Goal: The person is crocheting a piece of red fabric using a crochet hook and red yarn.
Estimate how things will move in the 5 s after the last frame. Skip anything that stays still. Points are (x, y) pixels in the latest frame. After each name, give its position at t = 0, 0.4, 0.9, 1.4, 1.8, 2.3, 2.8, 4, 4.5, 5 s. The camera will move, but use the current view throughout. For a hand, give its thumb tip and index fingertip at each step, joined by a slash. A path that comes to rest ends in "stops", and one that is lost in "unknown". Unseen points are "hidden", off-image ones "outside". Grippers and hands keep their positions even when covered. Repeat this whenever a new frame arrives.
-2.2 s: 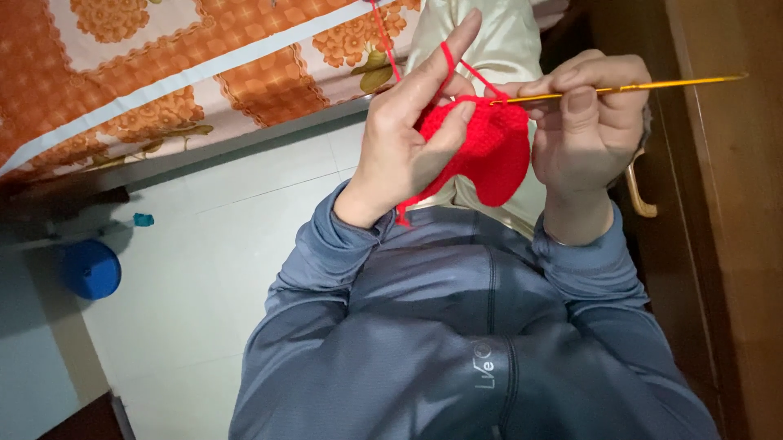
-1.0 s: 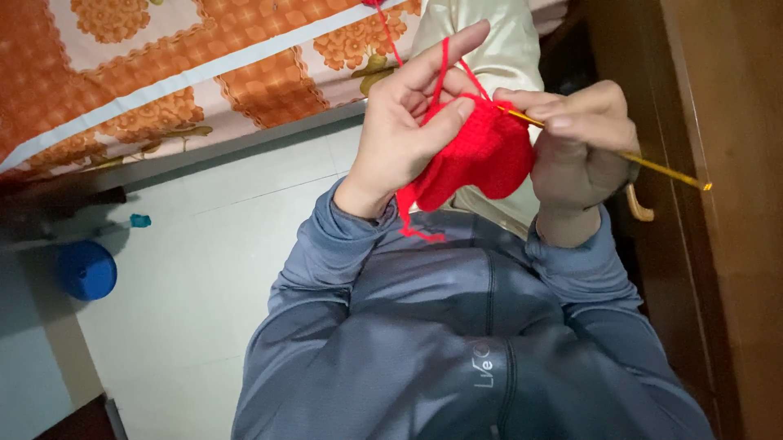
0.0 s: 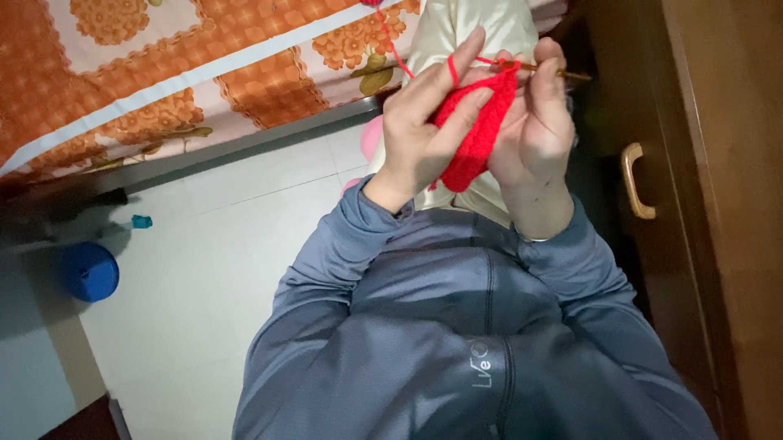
gold crochet hook: (541, 70) (585, 104) (616, 99) (566, 97) (595, 144) (620, 139) (613, 138) (560, 128) (655, 187) (619, 149)
red crocheted fabric with yarn: (477, 128) (483, 146) (471, 172) (490, 147) (526, 187) (539, 179) (528, 182) (492, 172) (565, 207) (544, 200)
left hand: (484, 91)/(475, 38) (491, 104)/(479, 26) (477, 116)/(499, 52) (499, 110)/(493, 40) (527, 139)/(542, 119) (549, 127)/(570, 104) (538, 132)/(556, 106) (455, 141)/(504, 84) (540, 208)/(579, 181) (540, 158)/(572, 121)
right hand: (549, 69)/(543, 51) (553, 99)/(539, 88) (581, 99)/(562, 96) (545, 99)/(524, 93) (546, 143)/(532, 137) (574, 132)/(560, 130) (565, 140)/(546, 128) (515, 126)/(508, 118) (587, 189)/(579, 170) (592, 155)/(576, 141)

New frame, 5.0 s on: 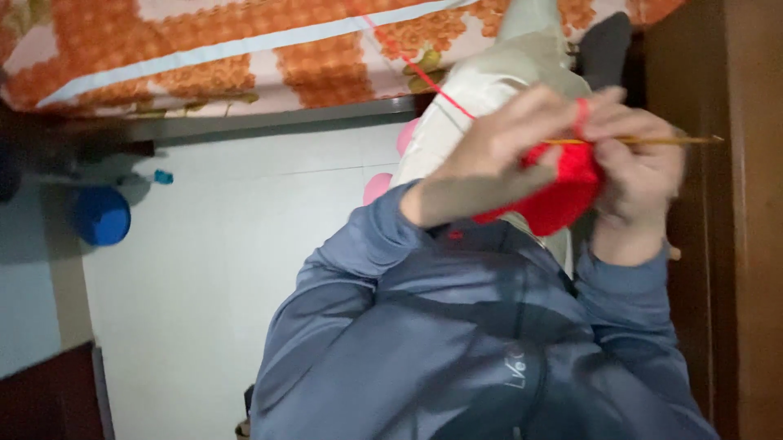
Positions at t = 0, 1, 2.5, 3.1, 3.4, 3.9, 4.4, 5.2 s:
gold crochet hook: (633, 141) (586, 101) (567, 161) (635, 117) (606, 124) (592, 143) (575, 99) (631, 113)
red crocheted fabric with yarn: (557, 189) (503, 167) (498, 177) (505, 153) (506, 151) (513, 144) (506, 154) (491, 181)
left hand: (554, 147)/(586, 108) (487, 123)/(495, 50) (509, 120)/(498, 44) (491, 105)/(503, 64) (495, 102)/(505, 63) (496, 103)/(515, 70) (501, 106)/(503, 54) (491, 127)/(521, 66)
right hand: (605, 146)/(589, 134) (564, 107)/(560, 100) (536, 140)/(542, 122) (612, 117)/(594, 109) (581, 128)/(560, 105) (558, 132)/(548, 119) (564, 101)/(562, 84) (582, 113)/(573, 113)

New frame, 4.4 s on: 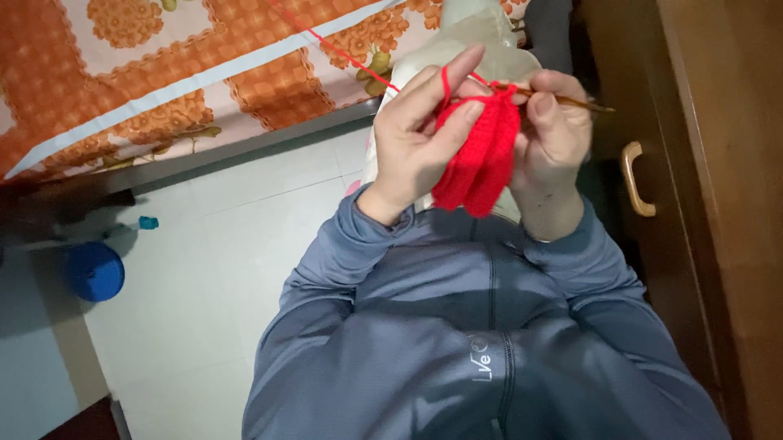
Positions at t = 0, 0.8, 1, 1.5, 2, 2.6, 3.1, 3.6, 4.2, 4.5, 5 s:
gold crochet hook: (551, 97) (599, 109) (569, 87) (545, 117) (571, 92) (560, 106) (583, 85) (600, 123) (573, 153) (605, 132) (580, 117)
red crocheted fabric with yarn: (481, 153) (468, 180) (468, 180) (476, 145) (484, 132) (477, 159) (473, 159) (478, 155) (478, 168) (475, 154) (485, 135)
left hand: (474, 105)/(474, 53) (466, 126)/(493, 65) (468, 133)/(497, 74) (481, 109)/(483, 51) (429, 134)/(469, 42) (461, 117)/(456, 37) (461, 118)/(457, 41) (465, 116)/(460, 43) (480, 107)/(484, 38) (467, 104)/(472, 55) (477, 100)/(479, 67)
right hand: (539, 99)/(538, 82) (551, 110)/(544, 110) (552, 90)/(542, 90) (505, 116)/(499, 103) (535, 92)/(521, 88) (529, 110)/(513, 102) (554, 97)/(540, 97) (541, 116)/(528, 114) (543, 129)/(535, 129) (563, 119)/(550, 122) (542, 107)/(537, 94)

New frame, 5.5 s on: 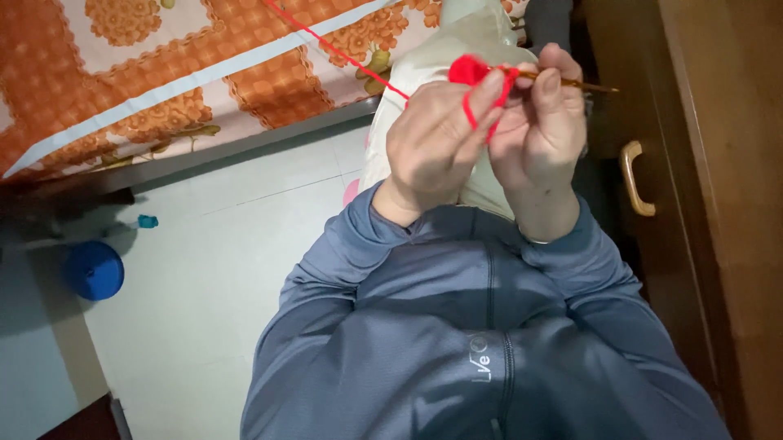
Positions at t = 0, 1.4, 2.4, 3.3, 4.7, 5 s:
gold crochet hook: (557, 81) (588, 88) (573, 95) (541, 146) (558, 77) (572, 110)
red crocheted fabric with yarn: (477, 76) (464, 173) (470, 160) (478, 155) (494, 150) (476, 149)
left hand: (491, 107)/(492, 80) (479, 128)/(505, 77) (466, 111)/(481, 56) (480, 106)/(473, 43) (485, 101)/(476, 52) (492, 105)/(469, 25)
right hand: (550, 77)/(551, 57) (563, 90)/(553, 95) (542, 97)/(528, 101) (506, 122)/(505, 112) (559, 74)/(549, 56) (529, 103)/(525, 94)

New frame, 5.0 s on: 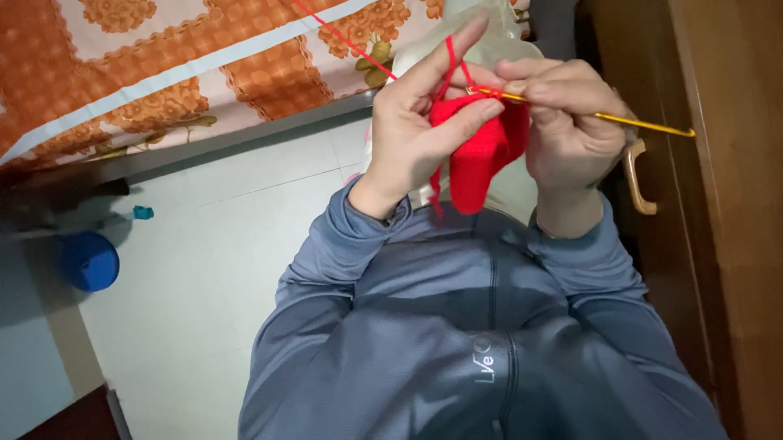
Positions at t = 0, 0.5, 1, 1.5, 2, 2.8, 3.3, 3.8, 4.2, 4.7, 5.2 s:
gold crochet hook: (581, 111) (610, 124) (604, 147) (561, 148) (610, 145) (440, 161) (401, 171) (492, 108) (579, 90) (575, 72) (574, 83)
red crocheted fabric with yarn: (481, 149) (463, 171) (473, 161) (478, 162) (467, 175) (400, 217) (392, 223) (447, 175) (493, 142) (484, 156) (489, 157)
left hand: (498, 105)/(476, 22) (485, 119)/(498, 49) (491, 117)/(495, 44) (503, 123)/(467, 14) (486, 125)/(478, 21) (389, 180)/(360, 127) (371, 190)/(350, 155) (405, 130)/(422, 64) (462, 90)/(518, 20) (453, 96)/(479, 13) (477, 106)/(473, 20)
right hand: (537, 103)/(532, 94) (544, 113)/(535, 115) (552, 127)/(549, 126) (522, 130)/(517, 132) (583, 134)/(543, 135) (409, 168)/(398, 170) (383, 183)/(369, 183) (454, 115)/(439, 116) (526, 76)/(514, 76) (538, 79)/(524, 76) (528, 88)/(516, 81)

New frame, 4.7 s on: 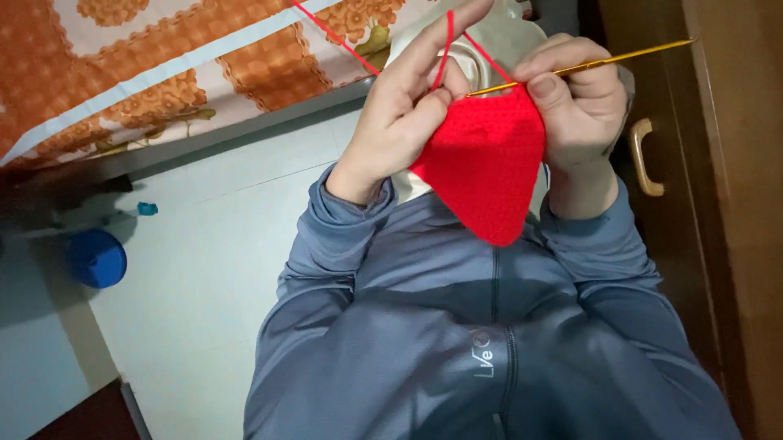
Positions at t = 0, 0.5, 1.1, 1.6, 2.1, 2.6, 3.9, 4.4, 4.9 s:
gold crochet hook: (580, 67) (579, 78) (577, 82) (593, 69) (603, 111) (554, 137) (553, 58) (578, 104) (628, 87)
red crocheted fabric with yarn: (483, 159) (489, 159) (471, 162) (470, 161) (471, 157) (486, 170) (502, 157) (475, 157) (458, 174)
left hand: (450, 95)/(475, 5) (475, 106)/(469, 13) (483, 116)/(475, 8) (477, 111)/(475, 12) (470, 98)/(472, 7) (495, 100)/outside (501, 89)/(481, 29) (498, 100)/outside (472, 113)/(492, 25)
right hand: (540, 75)/(525, 72) (530, 85)/(516, 77) (537, 88)/(524, 82) (549, 85)/(533, 80) (542, 104)/(522, 99) (526, 109)/(528, 80) (559, 60)/(545, 38) (524, 94)/(509, 86) (563, 87)/(541, 96)

